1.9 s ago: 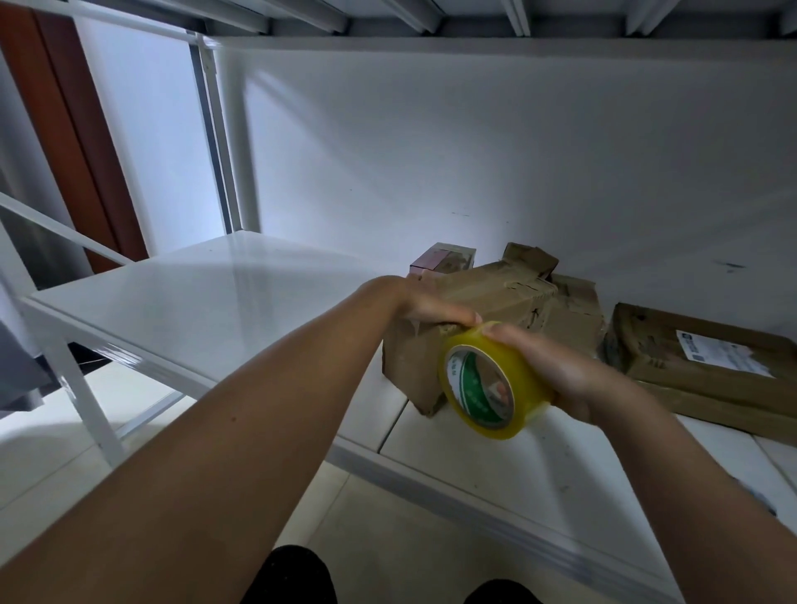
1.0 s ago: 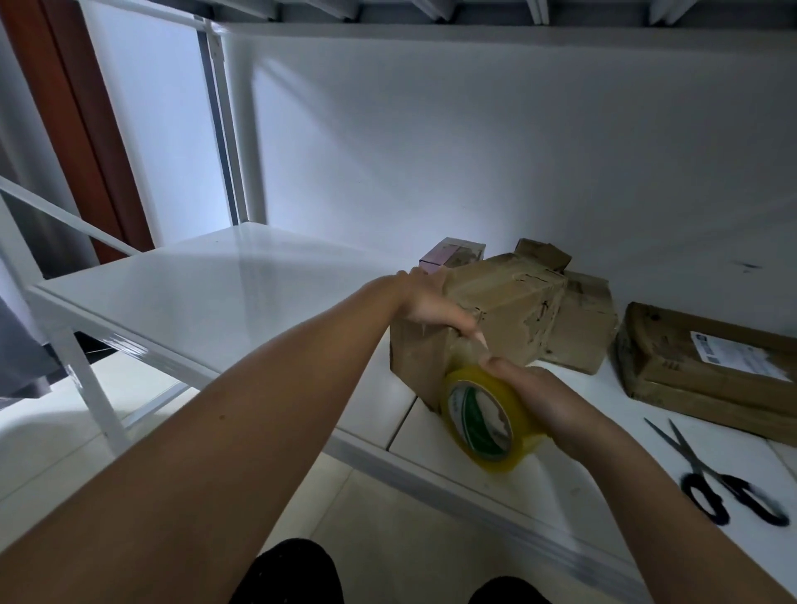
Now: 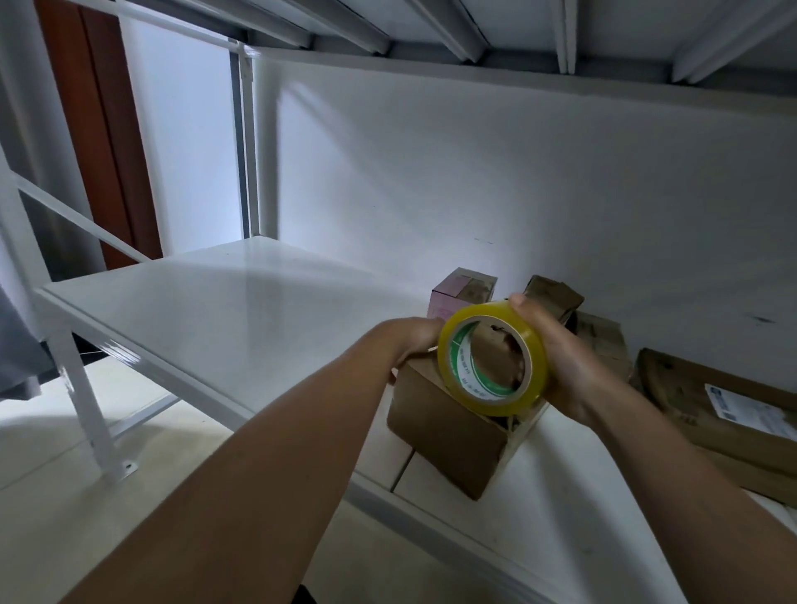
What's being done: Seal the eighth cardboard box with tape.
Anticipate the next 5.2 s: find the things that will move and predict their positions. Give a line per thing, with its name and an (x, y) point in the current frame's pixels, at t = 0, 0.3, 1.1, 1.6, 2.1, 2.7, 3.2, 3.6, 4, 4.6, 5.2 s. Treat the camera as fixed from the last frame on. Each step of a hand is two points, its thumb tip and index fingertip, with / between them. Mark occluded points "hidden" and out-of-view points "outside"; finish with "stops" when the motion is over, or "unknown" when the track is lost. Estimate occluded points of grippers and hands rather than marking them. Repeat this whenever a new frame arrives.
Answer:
yellow packing tape roll: (493, 359) (489, 354) (500, 363) (583, 485) (574, 493) (532, 356) (448, 290) (446, 289) (490, 347) (482, 437) (462, 445)
brown cardboard box with black-and-white label: (471, 411) (465, 417) (465, 415) (476, 394) (474, 390) (464, 394) (473, 381) (472, 378) (465, 390) (481, 354) (496, 362)
left hand: (453, 326)/(448, 355) (446, 338)/(441, 343) (437, 343)/(420, 358) (445, 326)/(417, 343) (524, 390)/(535, 350) (421, 347)/(420, 376) (461, 381)/(418, 291) (455, 386)/(400, 284) (452, 385)/(406, 282) (436, 391)/(401, 282) (490, 344)/(448, 300)
right hand: (510, 295)/(477, 320) (499, 289)/(488, 334) (487, 289)/(475, 323) (536, 403)/(539, 439) (526, 406)/(530, 429) (562, 290)/(515, 326) (456, 231)/(437, 272) (442, 229)/(434, 267) (462, 274)/(461, 314) (447, 365)/(454, 393) (446, 378)/(456, 389)

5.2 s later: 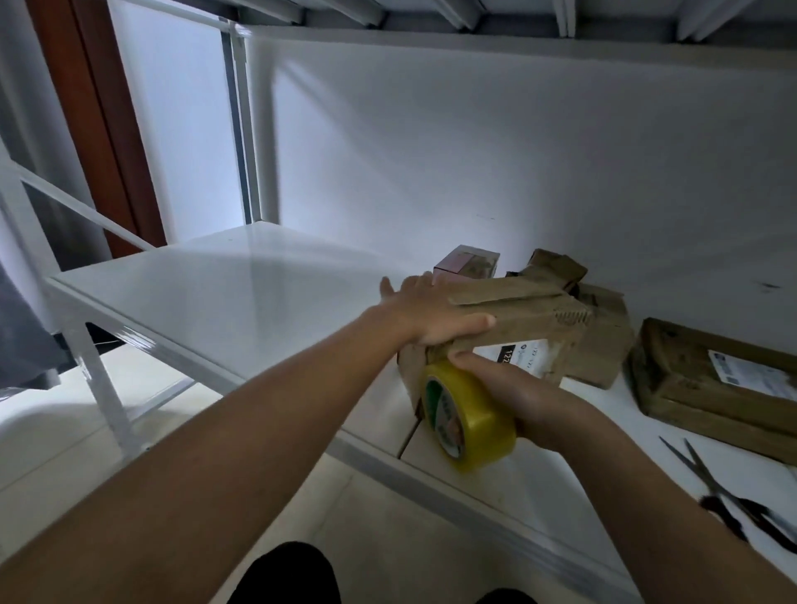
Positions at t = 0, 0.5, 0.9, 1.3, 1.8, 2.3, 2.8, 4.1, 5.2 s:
yellow packing tape roll: (466, 413) (474, 436) (540, 354) (473, 331) (453, 313) (580, 462) (574, 471) (564, 422) (581, 417)
brown cardboard box with black-and-white label: (498, 334) (501, 337) (473, 377) (467, 385) (470, 377) (472, 370) (459, 368) (437, 379) (440, 384)
left hand: (491, 315)/(449, 274) (490, 337)/(470, 285) (462, 303)/(443, 328) (424, 303)/(412, 324) unknown
right hand: (449, 349)/(460, 361) (454, 362)/(453, 378) (528, 292)/(506, 303) (476, 259)/(456, 297) (447, 251)/(436, 288) (510, 379)/(512, 393) (513, 391)/(524, 424) (514, 353)/(533, 391) (731, 521)/(751, 519)

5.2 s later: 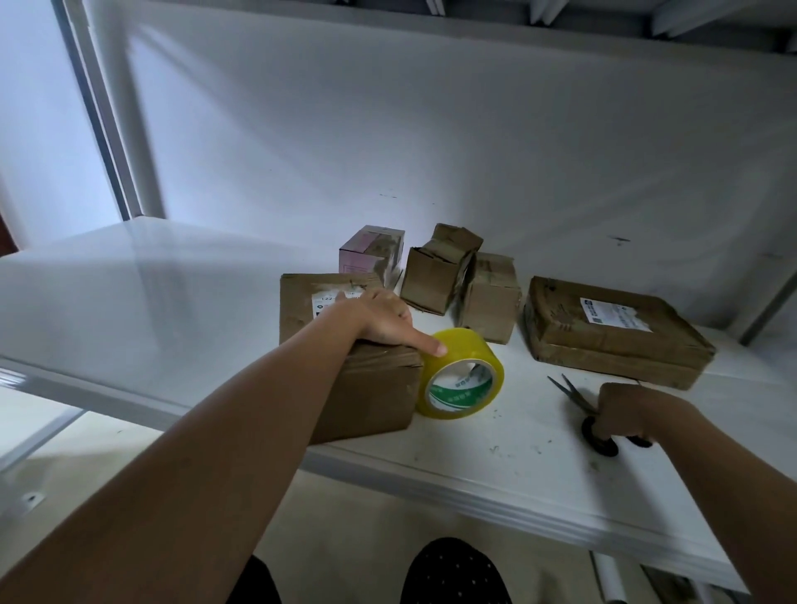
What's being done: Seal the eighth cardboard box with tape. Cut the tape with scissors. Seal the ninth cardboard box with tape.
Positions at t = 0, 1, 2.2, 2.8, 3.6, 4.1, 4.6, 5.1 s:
yellow packing tape roll: (460, 374) (460, 374) (460, 374) (459, 372) (442, 339) (444, 360) (451, 365) (466, 338)
black-handled scissors: (595, 415) (472, 401) (446, 390) (509, 336) (543, 416) stops
left hand: (443, 353)/(407, 344) (442, 350)/(406, 345) (404, 309)/(412, 308) (435, 327)/(421, 325) (431, 341)/(410, 318) (446, 321)/(427, 314) (443, 300)/(436, 310) (481, 275)/(481, 278)
right hand: (599, 432)/(612, 427) (498, 410)/(441, 430) (410, 368)/(431, 400) (501, 291)/(462, 358) (454, 295)/(464, 314) (435, 371)/(431, 361) (448, 384)/(442, 378) (549, 257)/(514, 287)

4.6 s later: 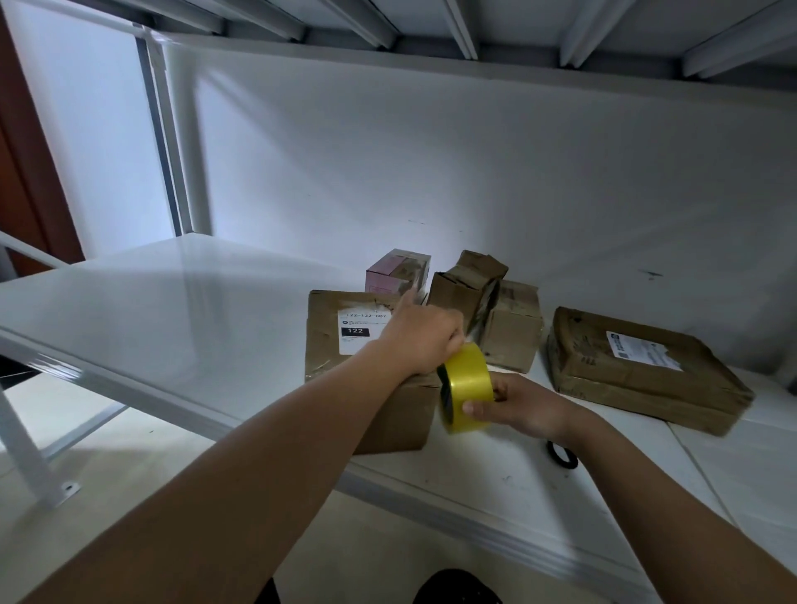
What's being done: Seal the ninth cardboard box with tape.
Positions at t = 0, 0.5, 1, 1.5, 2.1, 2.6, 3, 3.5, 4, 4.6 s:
yellow packing tape roll: (466, 389) (480, 363) (534, 412) (518, 406) (509, 400) (509, 399) (503, 401) (498, 399) (511, 401) (529, 381)
brown cardboard box with black-and-white label: (371, 371) (371, 371) (371, 371) (369, 373) (311, 364) (290, 353) (316, 366) (345, 378) (407, 373) (402, 374)
left hand: (461, 325)/(454, 334) (498, 303)/(499, 305) (545, 307)/(541, 296) (465, 354)/(400, 294) (356, 367)/(312, 306) (266, 299)/(267, 303) (340, 335)/(341, 315) (422, 350)/(392, 339) (372, 383)/(419, 372) (511, 311)/(487, 343)
right hand: (462, 408)/(457, 402) (568, 289)/(532, 316) (562, 342)/(529, 357) (521, 354)/(511, 355) (505, 344)/(502, 353) (504, 343)/(501, 354) (499, 346)/(490, 351) (496, 346)/(490, 350) (514, 347)/(504, 352) (495, 309)/(490, 319)

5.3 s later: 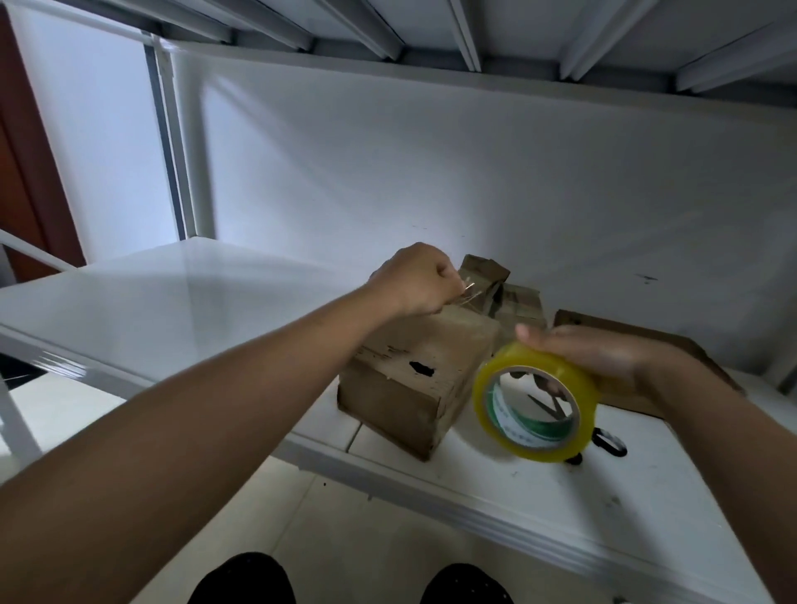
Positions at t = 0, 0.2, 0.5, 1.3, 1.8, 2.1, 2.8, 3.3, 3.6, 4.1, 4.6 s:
yellow packing tape roll: (534, 402) (522, 400) (508, 416) (494, 442) (489, 446) (487, 449) (486, 447) (417, 298) (388, 284) (373, 276) (402, 292)
brown cardboard box with black-and-white label: (416, 374) (416, 374) (416, 374) (417, 370) (423, 371) (421, 371) (416, 370) (395, 358) stops
left hand: (454, 278)/(447, 300) (390, 310)/(385, 323) (361, 312)/(363, 329) (449, 338)/(430, 335) (414, 326)/(387, 291) (431, 333)/(410, 305) (386, 321)/(356, 343) (314, 304)/(337, 310) (408, 339)/(359, 278) (399, 343)/(335, 266) (400, 345)/(345, 268)
right hand: (519, 333)/(516, 386) (512, 330)/(516, 385) (455, 353)/(474, 388) (445, 380)/(448, 380) (445, 383)/(457, 394) (444, 383)/(459, 404) (447, 386)/(454, 397) (409, 232)/(401, 274) (379, 215)/(387, 246) (374, 217)/(375, 258) (379, 222)/(390, 257)

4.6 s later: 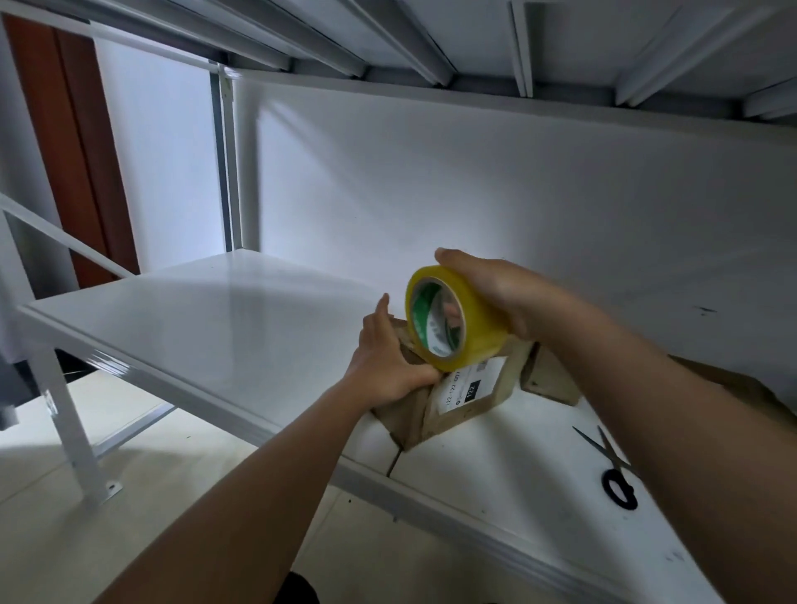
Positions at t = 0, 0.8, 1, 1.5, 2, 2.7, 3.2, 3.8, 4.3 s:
yellow packing tape roll: (453, 318) (494, 398) (490, 331) (475, 340) (476, 341) (442, 326) (516, 428) (515, 486) (539, 383)
brown cardboard box with black-and-white label: (448, 380) (452, 357) (479, 386) (457, 384) (450, 384) (450, 381) (456, 375) (475, 382) (466, 376)
left hand: (448, 371)/(393, 290) (451, 354)/(410, 308) (438, 326)/(419, 342) (385, 327)/(393, 347) (439, 315)/(424, 341) (404, 346)/(383, 338) (402, 349)/(396, 351) (421, 318)/(389, 327) (414, 363)/(416, 378)
right hand: (434, 247)/(441, 282) (467, 337)/(468, 360) (493, 294)/(472, 305) (471, 302)/(467, 311) (494, 321)/(473, 324) (441, 306)/(442, 314) (463, 368)/(476, 376) (447, 424)/(460, 390) (570, 368)/(507, 357)

